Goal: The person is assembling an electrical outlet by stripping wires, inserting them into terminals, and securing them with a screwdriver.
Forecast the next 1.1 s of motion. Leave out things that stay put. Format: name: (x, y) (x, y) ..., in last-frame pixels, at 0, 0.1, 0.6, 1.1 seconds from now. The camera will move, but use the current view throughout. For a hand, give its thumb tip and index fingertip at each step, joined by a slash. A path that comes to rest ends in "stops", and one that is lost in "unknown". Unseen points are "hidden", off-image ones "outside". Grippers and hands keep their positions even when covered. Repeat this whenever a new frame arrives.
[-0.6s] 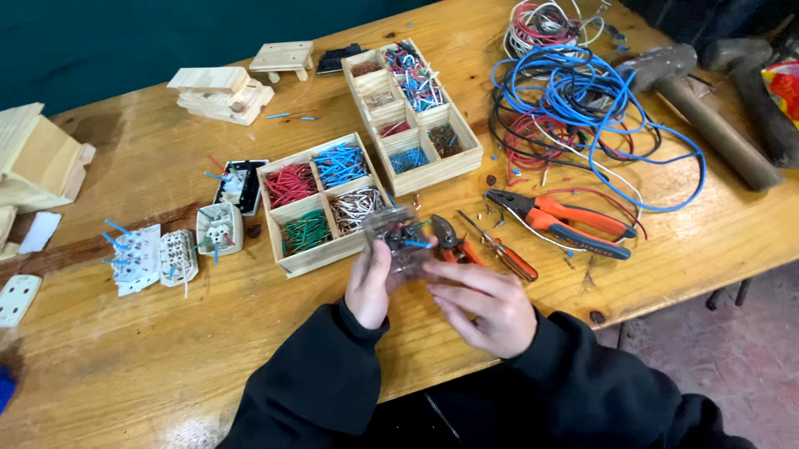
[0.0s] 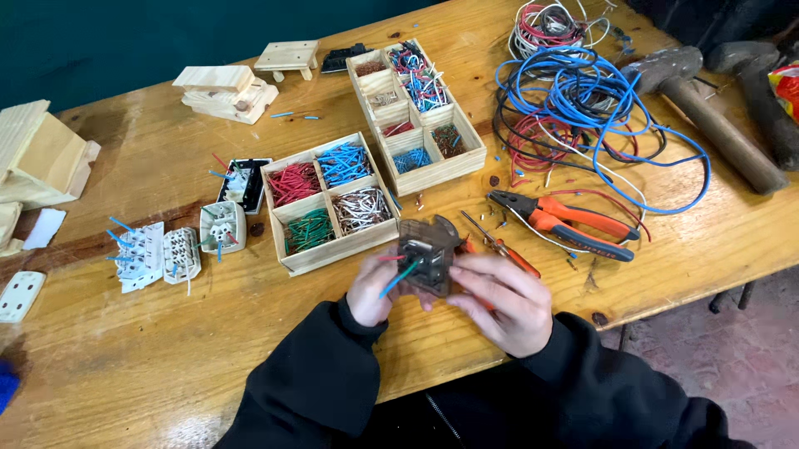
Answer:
left hand: (404, 253)/(428, 251) (408, 252)/(431, 260) (399, 250)/(435, 253) (405, 267)/(442, 238)
right hand: (446, 293)/(446, 274) (442, 303)/(441, 284) (450, 288)/(451, 266) (462, 266)/(446, 249)

